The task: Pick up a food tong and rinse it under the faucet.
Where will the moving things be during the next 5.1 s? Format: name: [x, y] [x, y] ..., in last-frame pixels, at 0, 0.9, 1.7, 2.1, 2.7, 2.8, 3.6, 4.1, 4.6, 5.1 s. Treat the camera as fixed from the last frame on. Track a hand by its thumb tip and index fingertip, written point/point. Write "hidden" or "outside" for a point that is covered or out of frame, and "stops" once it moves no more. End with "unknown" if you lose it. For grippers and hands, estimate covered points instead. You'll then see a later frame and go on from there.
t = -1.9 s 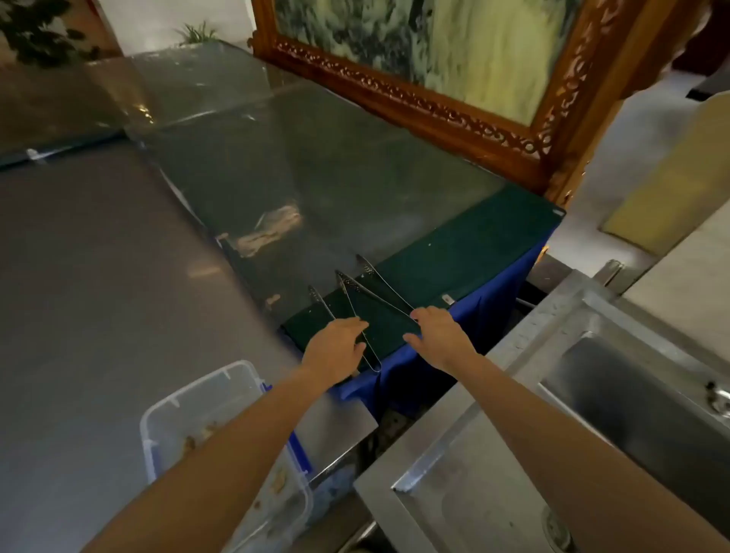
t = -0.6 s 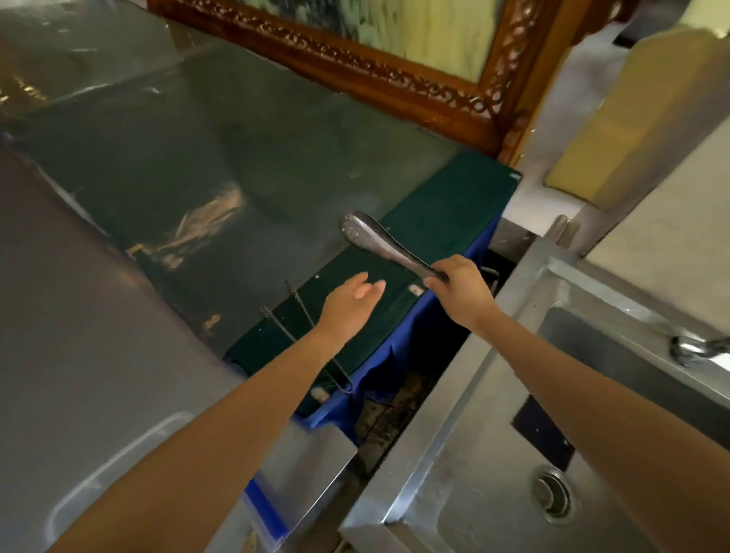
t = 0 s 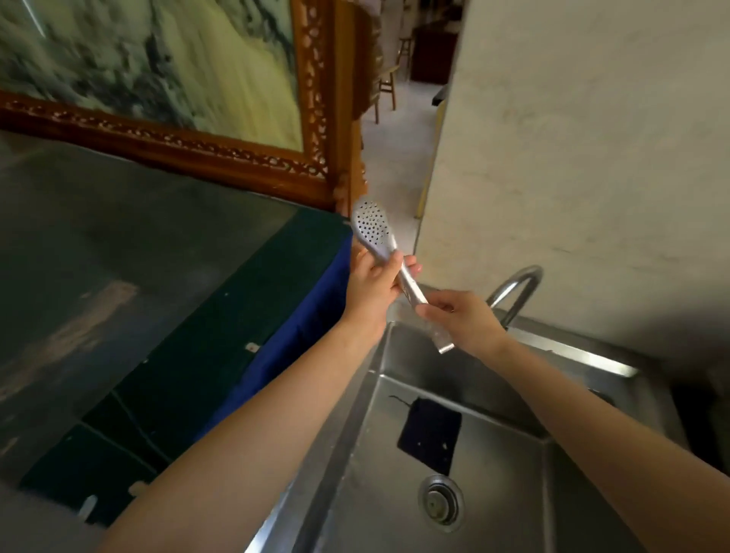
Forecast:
perforated steel food tongs: [404, 277] [426, 369] [444, 386] [442, 390] [440, 397] [441, 397] [442, 381] [433, 380] [439, 374] [462, 363]
left hand: [399, 253]/[395, 248] [428, 350]/[432, 357] [450, 370]/[450, 382] [448, 378]/[450, 387] [447, 385]/[449, 396] [448, 386]/[450, 396] [453, 365]/[454, 378] [448, 372]/[446, 376] [458, 368]/[456, 372] [468, 336]/[476, 348]
right hand: [419, 307]/[421, 315] [498, 349]/[509, 332] [479, 337]/[484, 320] [475, 334]/[481, 327] [476, 343]/[481, 323] [485, 350]/[487, 338] [445, 352]/[462, 347] [436, 358]/[455, 345] [450, 337]/[470, 345] [497, 354]/[473, 363]

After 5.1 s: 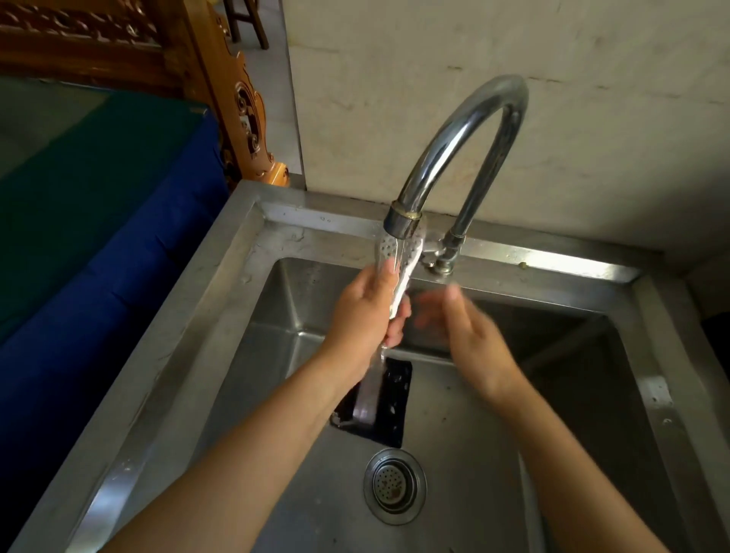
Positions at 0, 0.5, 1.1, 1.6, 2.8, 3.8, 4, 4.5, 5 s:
perforated steel food tongs: [383, 319] [402, 331] [399, 339] [396, 352] [422, 377] [417, 377] [415, 366] [398, 355] [392, 363]
left hand: [397, 261]/[413, 280] [407, 253]/[426, 263] [403, 242]/[415, 274] [406, 261]/[411, 293] [387, 312]/[392, 284] [397, 306]/[402, 284] [387, 273]/[393, 275] [385, 304]/[401, 307] [387, 324]/[398, 317]
right hand: [451, 287]/[411, 308] [393, 381]/[394, 408] [392, 381]/[391, 410] [384, 395]/[383, 417] [455, 393]/[407, 438] [445, 409]/[402, 449] [436, 400]/[403, 434] [409, 386]/[394, 426] [395, 401]/[386, 435]

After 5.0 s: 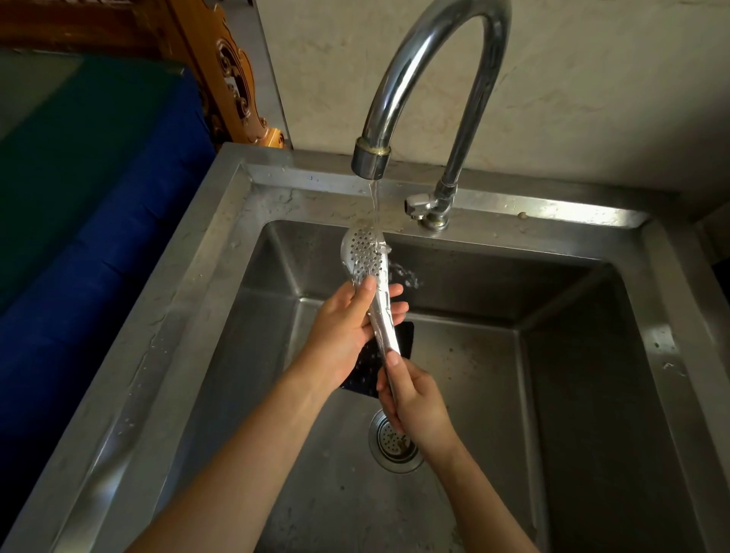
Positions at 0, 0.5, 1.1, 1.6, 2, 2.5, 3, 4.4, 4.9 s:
perforated steel food tongs: [382, 318] [384, 302] [367, 303] [341, 315] [337, 313] [343, 297] [370, 280] [367, 297] [353, 298]
left hand: [374, 279]/[387, 272] [371, 257]/[393, 250] [393, 279]/[396, 255] [370, 297]/[361, 246] [374, 290]/[367, 249] [383, 281]/[371, 235] [382, 234]/[387, 239] [367, 236]/[413, 265] [348, 251]/[365, 263]
right hand: [386, 354]/[379, 388] [388, 337]/[384, 371] [428, 265]/[404, 282] [357, 257]/[369, 269] [356, 265]/[357, 271] [370, 236]/[367, 240] [454, 214]/[428, 228] [425, 253]/[396, 252] [378, 220]/[384, 196]

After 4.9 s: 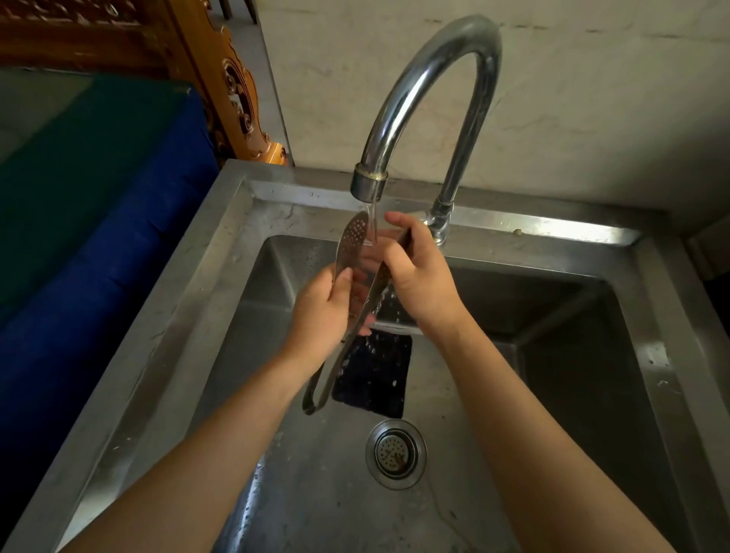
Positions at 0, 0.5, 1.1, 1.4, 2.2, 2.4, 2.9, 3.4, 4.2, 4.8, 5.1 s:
perforated steel food tongs: [351, 314] [391, 312] [403, 316] [391, 315] [383, 311] [380, 298] [337, 231] [315, 245] [348, 465] [345, 522] [345, 526]
left hand: [347, 267]/[363, 279] [393, 240]/[402, 227] [391, 231]/[408, 208] [384, 210]/[398, 224] [392, 219]/[407, 197] [376, 190]/[401, 219] [301, 186]/[305, 170] [234, 233]/[239, 224] [315, 501]/[334, 439] outside/[325, 495] outside/[322, 497]
right hand: [377, 238]/[383, 215] [425, 236]/[422, 239] [396, 307]/[391, 316] [363, 332]/[380, 338] [353, 322]/[362, 358] [366, 309]/[365, 343] [349, 227]/[362, 273] [371, 261]/[354, 223] [404, 502]/[401, 482] [394, 534]/[390, 513] [392, 526]/[389, 505]

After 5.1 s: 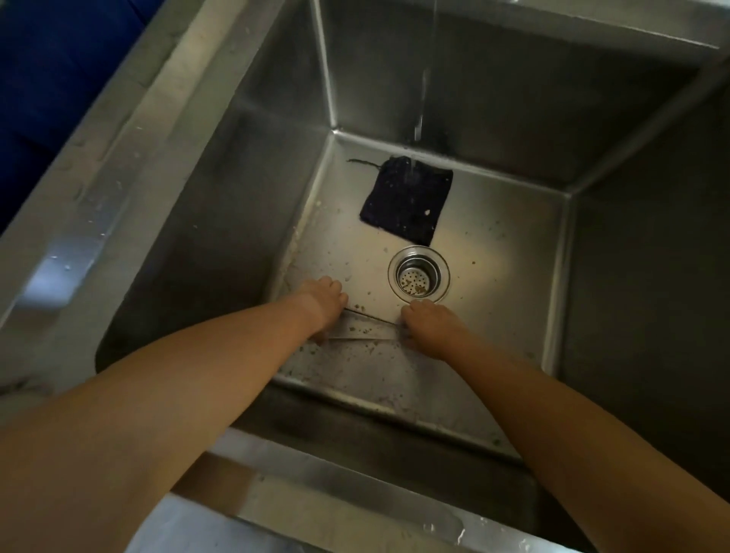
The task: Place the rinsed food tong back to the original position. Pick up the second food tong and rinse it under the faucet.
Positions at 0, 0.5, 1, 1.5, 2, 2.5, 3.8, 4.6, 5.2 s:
perforated steel food tongs: hidden outside outside outside outside outside [390, 72] [373, 58] [364, 62]
left hand: [326, 332]/[343, 293] [141, 60]/[174, 78] outside outside outside outside [404, 24]/[419, 37] [395, 1]/outside [394, 20]/[398, 46]
right hand: [407, 326]/[406, 313] [268, 115]/[281, 98] outside outside outside outside outside outside outside

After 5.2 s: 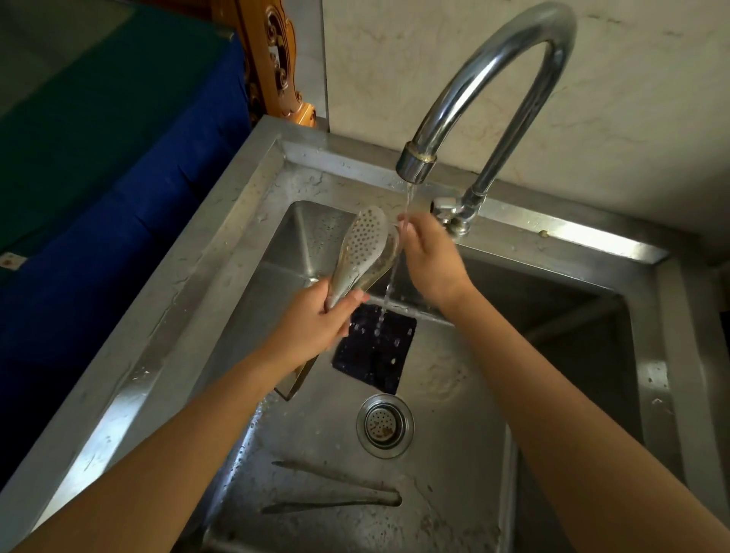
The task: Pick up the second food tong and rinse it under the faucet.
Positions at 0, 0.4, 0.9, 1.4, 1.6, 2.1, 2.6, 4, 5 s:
perforated steel food tongs: [334, 302] [327, 296] [335, 293] [335, 303] [338, 298] [345, 304] [338, 305] [350, 294] [425, 242]
left hand: [358, 290]/[362, 295] [341, 274]/[329, 288] [343, 262]/[329, 280] [349, 281]/[324, 304] [347, 271]/[323, 293] [358, 280]/[328, 304] [350, 275]/[323, 297] [381, 291]/[354, 258] [448, 149]/[468, 143]
right hand: [402, 221]/[395, 219] [396, 217]/[380, 236] [418, 217]/[400, 232] [365, 271]/[382, 222] [393, 206]/[397, 238] [399, 212]/[398, 233] [400, 193]/[388, 225] [375, 208]/[384, 226] [429, 251]/[405, 306]

